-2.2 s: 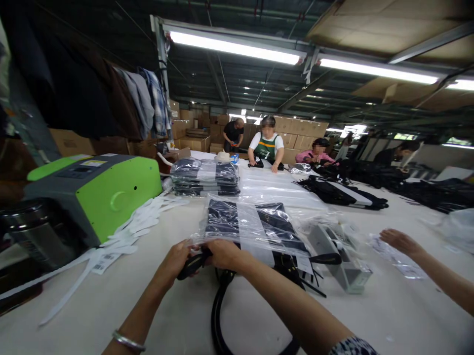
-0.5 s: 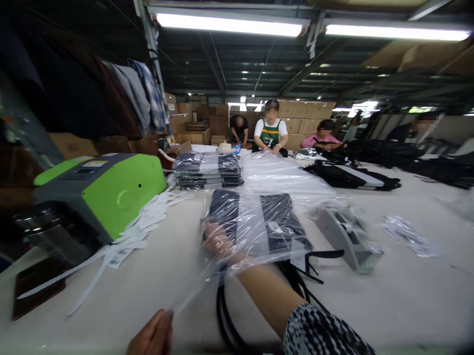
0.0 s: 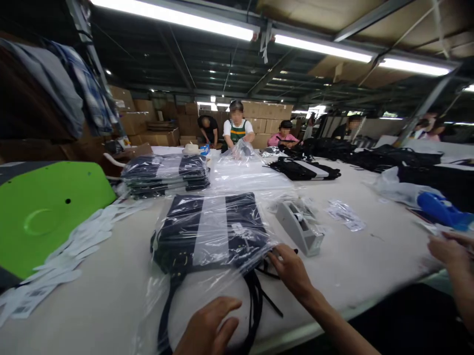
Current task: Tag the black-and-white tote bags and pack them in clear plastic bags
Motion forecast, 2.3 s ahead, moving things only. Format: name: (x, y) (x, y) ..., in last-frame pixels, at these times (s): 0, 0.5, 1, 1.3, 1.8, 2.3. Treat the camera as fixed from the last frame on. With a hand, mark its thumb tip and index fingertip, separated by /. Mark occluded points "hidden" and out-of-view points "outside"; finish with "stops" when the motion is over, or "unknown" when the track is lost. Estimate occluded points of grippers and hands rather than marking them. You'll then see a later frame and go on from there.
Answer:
white barcode sticker: hidden (190, 340) (185, 330) (183, 325) (178, 317) (165, 327)
left hand: (235, 321)/(244, 306) (260, 250)/(258, 229) (245, 236)/(245, 238) (240, 233)/(241, 234) (248, 231)/(244, 232) (232, 227)/(232, 230)
right hand: (270, 252)/(266, 247) (272, 246)/(267, 230) (262, 237)/(254, 236) (257, 233)/(247, 230) (256, 228)/(254, 220) (249, 231)/(246, 231)

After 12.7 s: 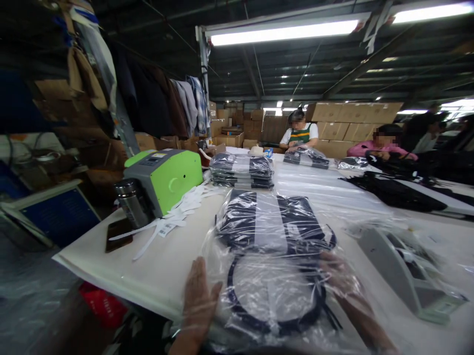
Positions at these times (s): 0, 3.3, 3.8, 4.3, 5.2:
clear plastic bag: (271, 262) (272, 283) (277, 272) (278, 260) (278, 260)
white barcode sticker: hidden hidden (173, 317) (186, 311) (237, 219)
left hand: (218, 281)/(204, 259) (222, 273)/(226, 261) (238, 241)/(233, 225) (241, 243)/(233, 225) (236, 250)/(236, 231)

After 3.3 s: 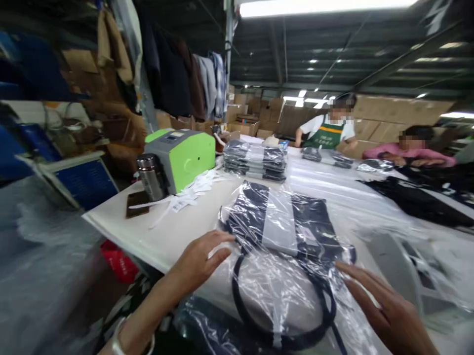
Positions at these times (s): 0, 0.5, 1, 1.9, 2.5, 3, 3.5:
clear plastic bag: (280, 264) (279, 259) (281, 249) stops
white barcode sticker: hidden (183, 279) (194, 277) (249, 204) (259, 199) (259, 200) (262, 194)
left hand: (233, 248)/(237, 240) (246, 225)/(242, 210) (248, 227)/(242, 210) (243, 233)/(245, 216) (243, 236)/(245, 218) (239, 233)/(245, 218) (240, 233)/(245, 218)
right hand: (338, 268)/(330, 248) (316, 243)/(318, 235) (214, 263)/(207, 265) (250, 204)/(248, 205) (259, 199)/(258, 197) (256, 196)/(259, 195) (260, 192)/(263, 193)

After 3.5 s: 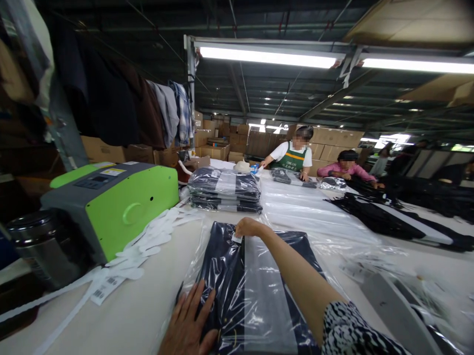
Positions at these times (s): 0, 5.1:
clear plastic bag: (265, 307) outside
right hand: (234, 235)/(239, 235) outside

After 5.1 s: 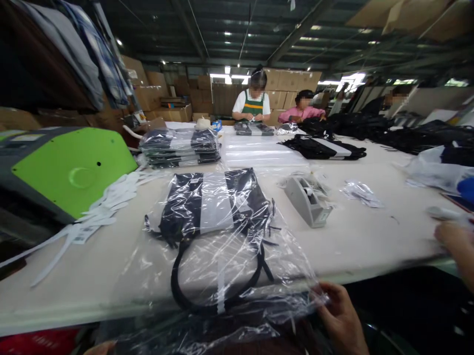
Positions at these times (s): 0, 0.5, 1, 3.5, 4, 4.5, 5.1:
black-and-white tote bag: (216, 204) (216, 204) (216, 204) (226, 181) (236, 182) (229, 187) (229, 187)
clear plastic bag: (218, 247) (220, 239) (220, 239) (221, 193) (225, 196) (228, 201) (230, 203)

